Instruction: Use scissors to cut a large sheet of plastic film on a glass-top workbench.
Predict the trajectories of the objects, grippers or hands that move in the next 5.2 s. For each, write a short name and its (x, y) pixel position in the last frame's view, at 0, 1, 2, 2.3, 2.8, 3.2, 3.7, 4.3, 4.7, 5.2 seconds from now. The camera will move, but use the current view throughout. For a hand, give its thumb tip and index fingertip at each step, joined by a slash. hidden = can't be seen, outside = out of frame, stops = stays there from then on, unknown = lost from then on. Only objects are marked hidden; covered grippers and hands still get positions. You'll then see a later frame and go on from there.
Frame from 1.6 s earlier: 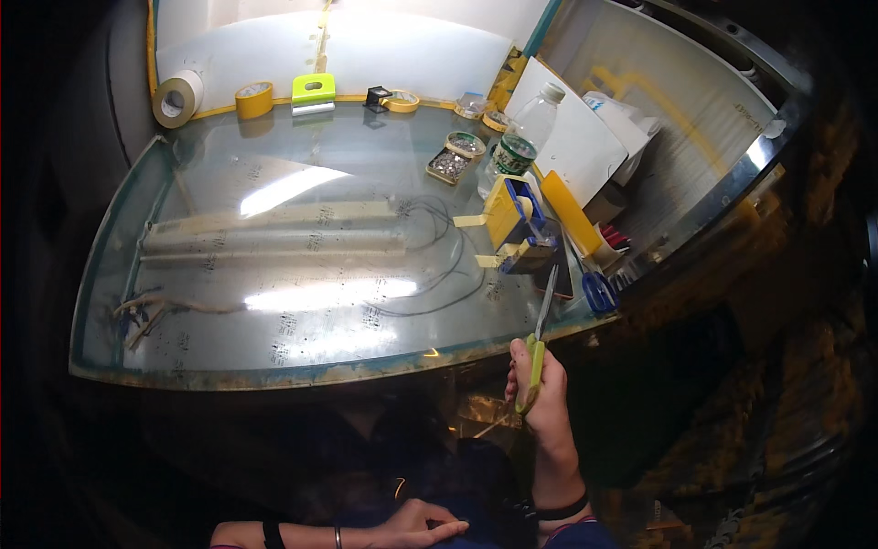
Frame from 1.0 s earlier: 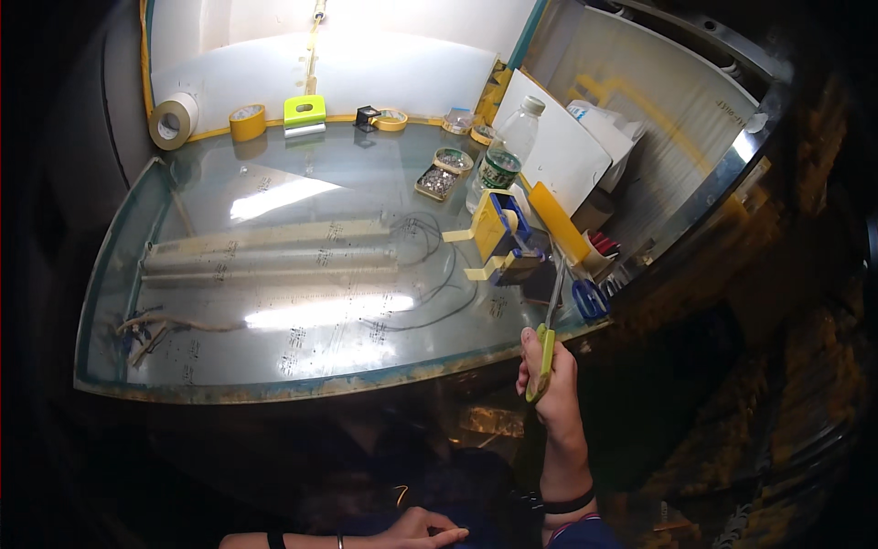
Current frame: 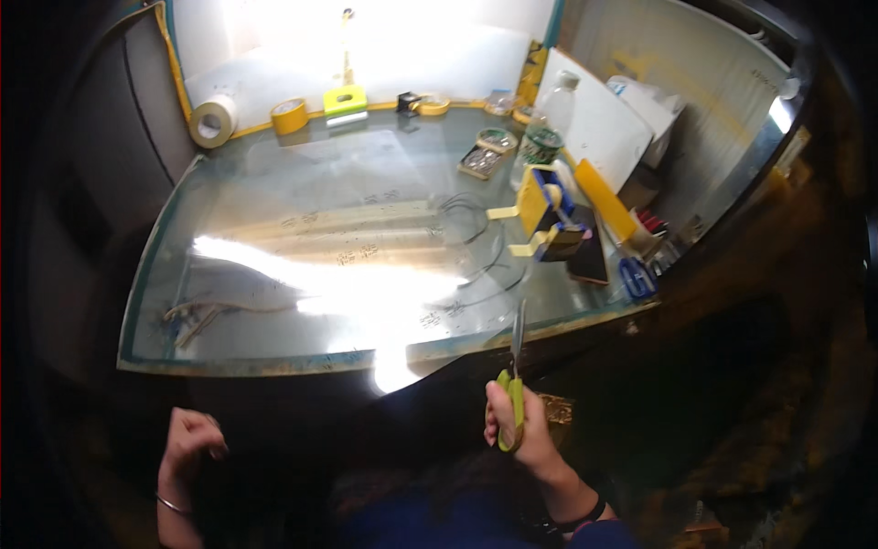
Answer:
green-handled scissors: (514, 376) (494, 402) (493, 425) (549, 396) (446, 396) (415, 400) (439, 382) (475, 421) stops
large clear plastic film sheet: (329, 309) (336, 295) (345, 300) (341, 302) (332, 281) (232, 306) (299, 255) (328, 282) (336, 309) (339, 310)
left hand: (218, 436)/(220, 449) (469, 380)/(476, 382) (454, 399)/(460, 404) (442, 398)/(448, 401) (344, 389)/(363, 395) (164, 344)/(187, 368) (357, 215)/(355, 229) (418, 392)/(430, 398) (455, 387)/(461, 396) (454, 392)/(461, 399)
right hand: (491, 386)/(493, 407) (476, 412)/(450, 417) (493, 439)/(473, 453) (516, 418)/(517, 416) (472, 389)/(460, 371) (409, 413)/(418, 399) (399, 412)/(412, 409) (450, 432)/(439, 430) (452, 423)/(433, 435) (456, 423)/(432, 431)

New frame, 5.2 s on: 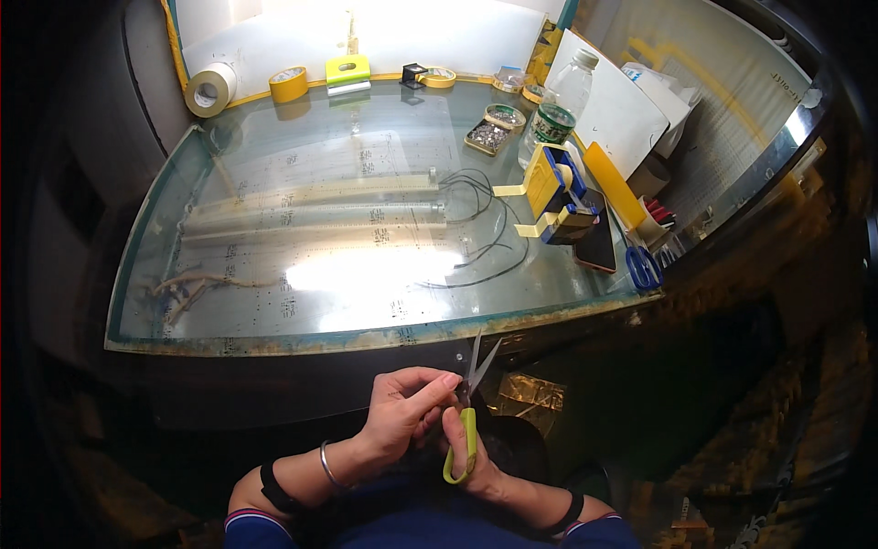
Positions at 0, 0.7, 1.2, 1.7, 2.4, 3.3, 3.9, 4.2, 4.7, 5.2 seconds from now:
green-handled scissors: (466, 405) (461, 413) (465, 422) (506, 392) (462, 426) (458, 425) (461, 428) (469, 417) (500, 227) (515, 235)
large clear plastic film sheet: (329, 288) (325, 295) (320, 296) (356, 322) (302, 321) (305, 316) (305, 318) (312, 321) (306, 262) (317, 235)
left hand: (449, 379)/(456, 386) (437, 384)/(445, 392) (429, 393)/(435, 398) (451, 442)/(451, 449) (411, 403)/(421, 408) (423, 399)/(432, 402) (428, 405)/(433, 410) (427, 412)/(434, 420) (251, 375)/(287, 390) (159, 362)/(158, 352)
right hand: (449, 411)/(424, 418) (448, 422)/(433, 439) (443, 435)/(446, 450) (485, 402)/(479, 422) (444, 440)/(439, 455) (439, 438)/(438, 454) (440, 441)/(448, 459) (447, 429)/(453, 443) (477, 238)/(476, 251) (494, 238)/(480, 255)

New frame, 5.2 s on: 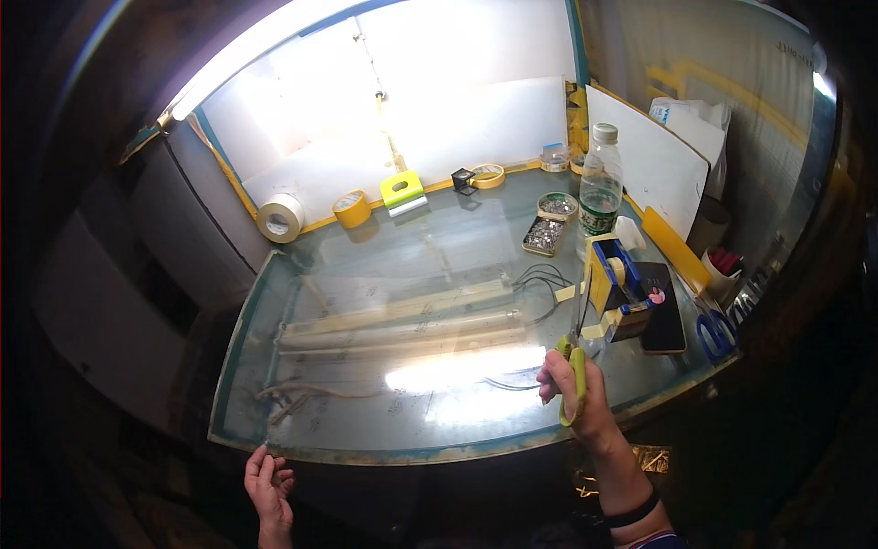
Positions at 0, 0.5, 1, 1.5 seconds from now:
large clear plastic film sheet: (398, 364) (360, 298) (416, 316) (388, 349)
left hand: (264, 456)/(262, 448) (184, 443)/(170, 408) (390, 440)/(395, 408) (415, 418)/(404, 376)
right hand: (551, 355)/(544, 369) (558, 352)/(550, 367) (565, 351)/(554, 367) (574, 343)/(566, 358)

